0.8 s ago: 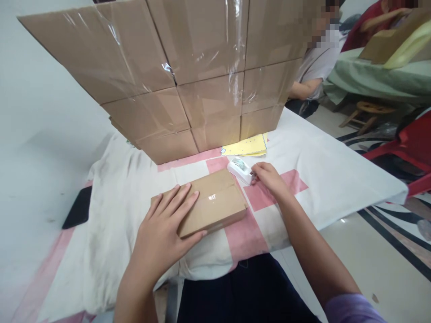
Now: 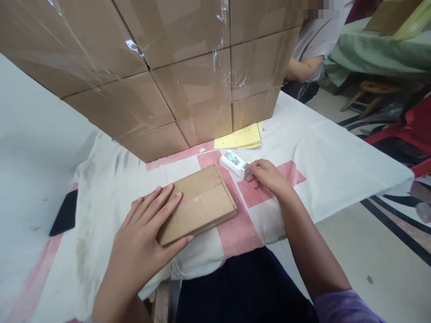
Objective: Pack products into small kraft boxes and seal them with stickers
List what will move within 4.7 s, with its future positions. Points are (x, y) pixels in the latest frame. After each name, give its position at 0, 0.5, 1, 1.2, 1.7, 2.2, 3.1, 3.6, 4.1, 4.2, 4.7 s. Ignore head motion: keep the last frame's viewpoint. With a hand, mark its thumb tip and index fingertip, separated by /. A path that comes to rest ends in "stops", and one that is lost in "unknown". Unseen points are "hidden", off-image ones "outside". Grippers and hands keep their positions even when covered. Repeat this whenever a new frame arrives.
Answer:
small kraft box: (192, 205) (193, 204) (192, 205) (192, 204) (191, 205) (192, 205) (191, 205) (192, 208) (165, 262) (165, 262) (178, 219)
small clear sticker: hidden hidden hidden hidden hidden hidden (247, 172) (254, 188) outside outside (141, 235)
left hand: (190, 234)/(180, 193) (189, 233)/(179, 194) (189, 232)/(179, 193) (189, 232)/(180, 193) (189, 233)/(180, 194) (191, 233)/(179, 194) (190, 233)/(179, 194) (190, 231)/(181, 194) outside outside (135, 243)/(150, 241)
right hand: (248, 168)/(251, 173) (246, 165)/(255, 162) (247, 168)/(249, 167) (246, 167)/(248, 167) (245, 167)/(248, 167) (246, 166)/(249, 163) (248, 174)/(250, 177) (252, 182)/(250, 189) outside (196, 302)/(197, 295) (199, 202)/(187, 191)

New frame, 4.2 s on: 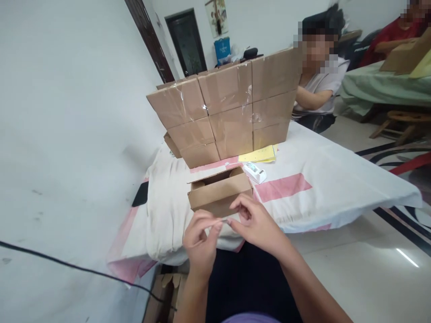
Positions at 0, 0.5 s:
small clear sticker: (224, 220) (206, 187)
left hand: (216, 219)/(219, 221) (206, 188)/(208, 193)
right hand: (232, 213)/(232, 211) (230, 183)/(223, 178)

